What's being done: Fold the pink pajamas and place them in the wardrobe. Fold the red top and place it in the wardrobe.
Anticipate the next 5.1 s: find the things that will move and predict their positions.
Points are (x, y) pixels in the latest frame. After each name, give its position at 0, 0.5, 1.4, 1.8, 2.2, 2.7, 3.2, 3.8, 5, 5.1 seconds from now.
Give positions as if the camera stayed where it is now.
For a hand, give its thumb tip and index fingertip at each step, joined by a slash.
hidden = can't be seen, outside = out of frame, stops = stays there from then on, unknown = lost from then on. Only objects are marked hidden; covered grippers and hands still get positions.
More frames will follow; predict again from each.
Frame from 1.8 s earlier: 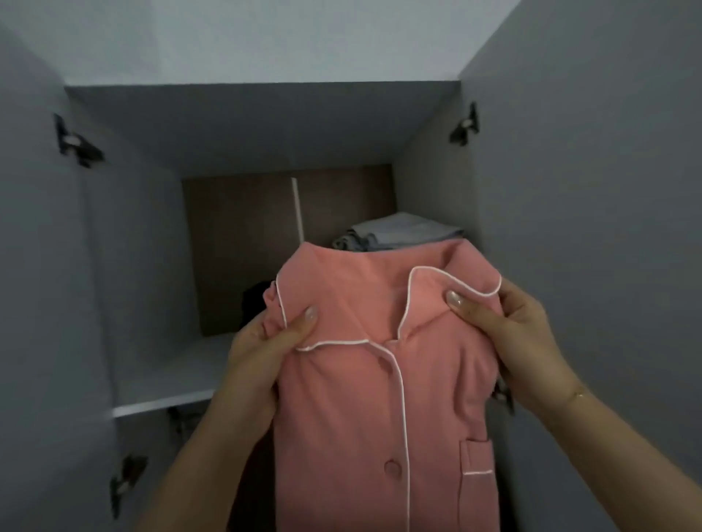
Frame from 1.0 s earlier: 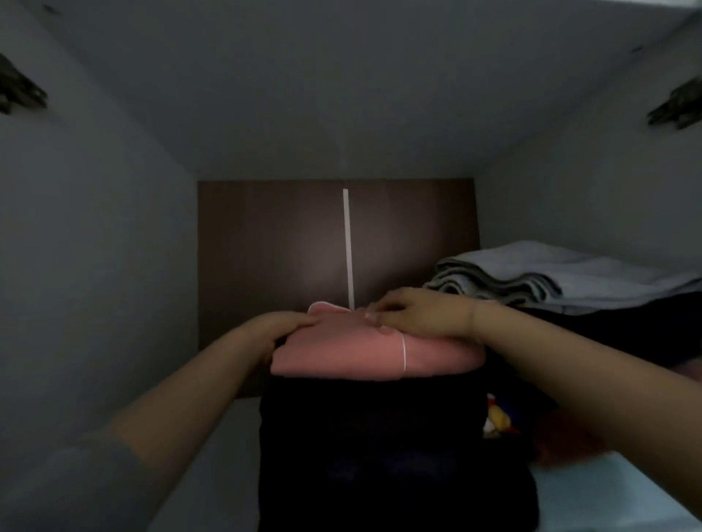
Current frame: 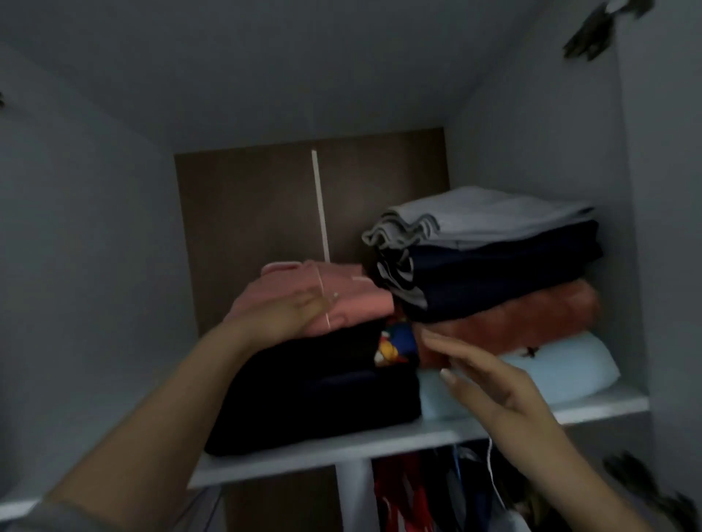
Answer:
pink pajamas with white piping: (313, 296) (263, 340) hidden hidden hidden hidden hidden hidden hidden hidden
left hand: (331, 303)/(331, 295) (388, 446)/(408, 410) unknown
right hand: (437, 373)/(417, 341) outside unknown

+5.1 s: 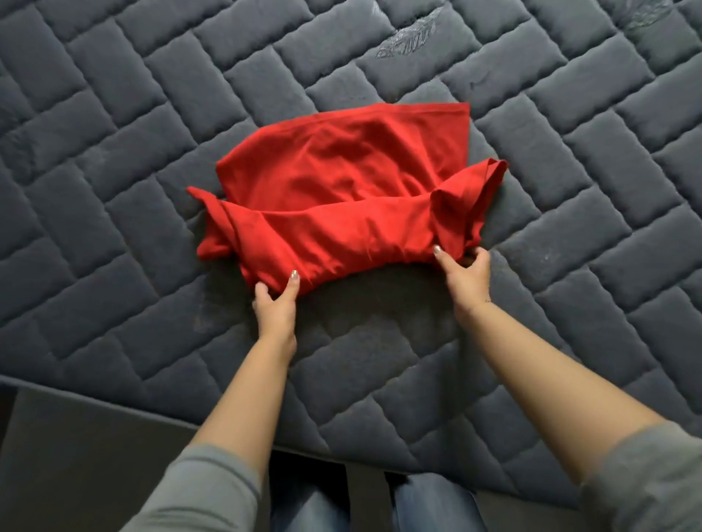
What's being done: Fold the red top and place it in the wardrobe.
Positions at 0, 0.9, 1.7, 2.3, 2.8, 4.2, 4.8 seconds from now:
red polo top: (349, 200) (348, 212) hidden hidden hidden (380, 268) (361, 268)
left hand: (298, 271)/(285, 277) (304, 325)/(282, 294) unknown
right hand: (436, 249)/(458, 248) (442, 299)/(426, 264) (399, 465)/(472, 229) unknown

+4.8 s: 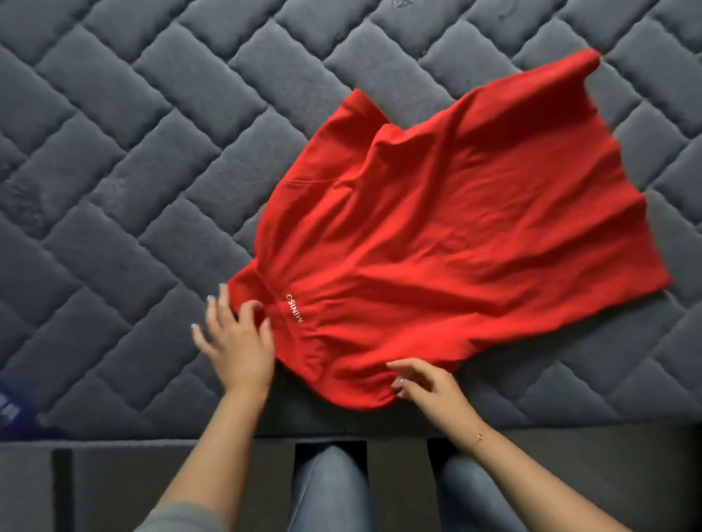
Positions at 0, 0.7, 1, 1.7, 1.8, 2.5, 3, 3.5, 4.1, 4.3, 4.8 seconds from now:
red polo top: (439, 241) (462, 237) (478, 253) (497, 273) (501, 265) (464, 224) (494, 251) (488, 259) (450, 266) (447, 261) (455, 259)
left hand: (266, 329)/(259, 314) (400, 362)/(403, 371) (332, 421)/(328, 413) (422, 428)/(420, 424) (410, 413)/(414, 405) (360, 363)/(333, 359) (341, 407)/(341, 432) (359, 369)/(341, 353) (361, 309)/(360, 301) (347, 363)/(361, 354) (354, 402)/(340, 396)
right hand: (406, 382)/(389, 369) (588, 269)/(570, 263) (627, 293)/(633, 291) (680, 291)/(683, 290) (682, 279)/(690, 277) (614, 231)/(594, 236) (656, 268)/(657, 270) (519, 327)/(512, 323) (427, 298)/(425, 289) (436, 356)/(416, 349) (450, 384)/(422, 341)

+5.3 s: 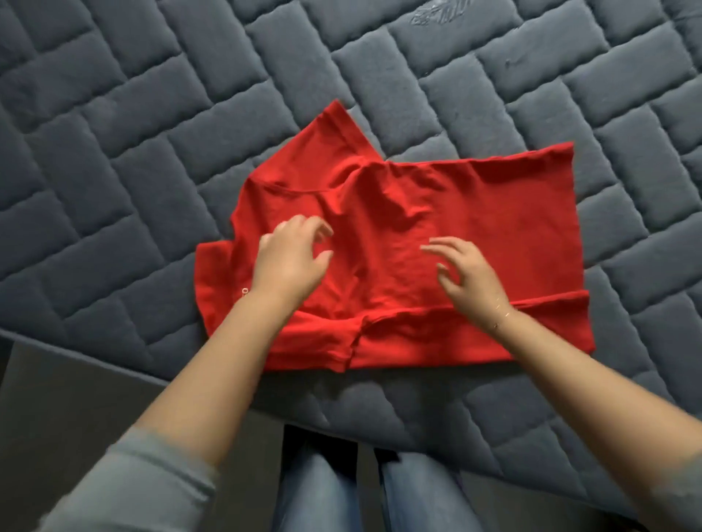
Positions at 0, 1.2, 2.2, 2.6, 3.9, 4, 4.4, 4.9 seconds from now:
red polo top: (400, 258) (400, 258) (388, 288) (381, 302) (380, 287) (380, 287) (417, 296) (416, 306)
left hand: (323, 252)/(322, 234) (306, 244)/(308, 227) (291, 316)/(281, 274) (278, 297)/(278, 295) (462, 302)/(471, 280) (502, 283)/(509, 261) (558, 280)/(556, 259) (572, 248)/(564, 223)
right hand: (438, 277)/(419, 254) (486, 284)/(470, 264) (327, 332)/(347, 276) (343, 273)/(347, 254) (528, 350)/(537, 351) (546, 354)/(550, 360) (583, 323)/(568, 320) (590, 326)/(576, 319)

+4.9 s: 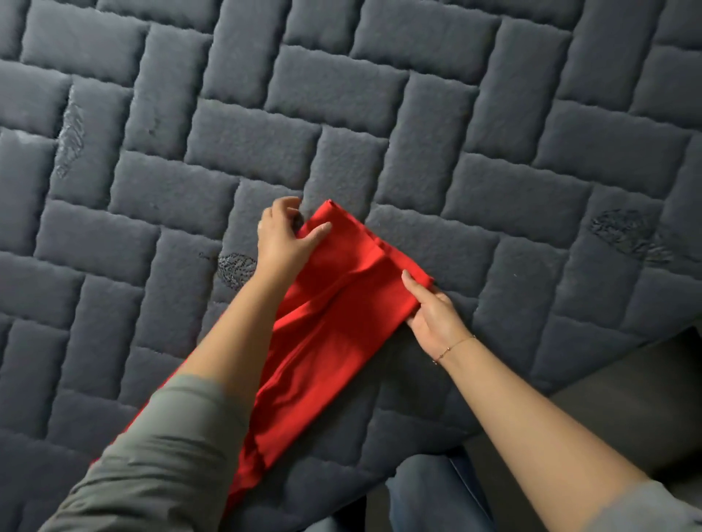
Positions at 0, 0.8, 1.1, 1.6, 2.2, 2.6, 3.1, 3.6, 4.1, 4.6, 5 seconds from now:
red polo top: (302, 351) (217, 420) (233, 407) (223, 410) (248, 394) (240, 454) hidden hidden hidden hidden hidden
left hand: (325, 225)/(304, 209) (54, 499)/(63, 491) (60, 513)/(92, 493) (70, 508)/(95, 491) (191, 397)/(204, 390) (130, 528)/(162, 483) unknown
right hand: (398, 271)/(393, 269) outside outside outside/(168, 526) (281, 441)/(290, 413) outside/(268, 511) unknown

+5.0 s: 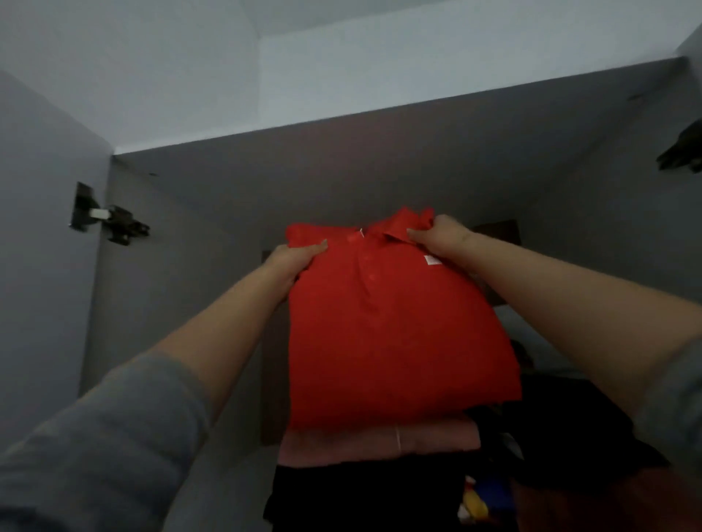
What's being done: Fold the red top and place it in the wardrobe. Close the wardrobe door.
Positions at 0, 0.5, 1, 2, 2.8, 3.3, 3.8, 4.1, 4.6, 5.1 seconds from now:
red polo top: (395, 335) (381, 388) (356, 400) (368, 397) (368, 397) (368, 397) (368, 397) (368, 397) (368, 397) hidden
plain white wardrobe door: (44, 285) (44, 285) (44, 285) (44, 285) (44, 285) (44, 285) (44, 285) outside outside outside
left hand: (330, 248)/(324, 254) (340, 361)/(339, 344) (330, 394)/(334, 391) unknown
right hand: (403, 233)/(414, 234) (368, 366)/(372, 358) (371, 378)/(369, 366) unknown

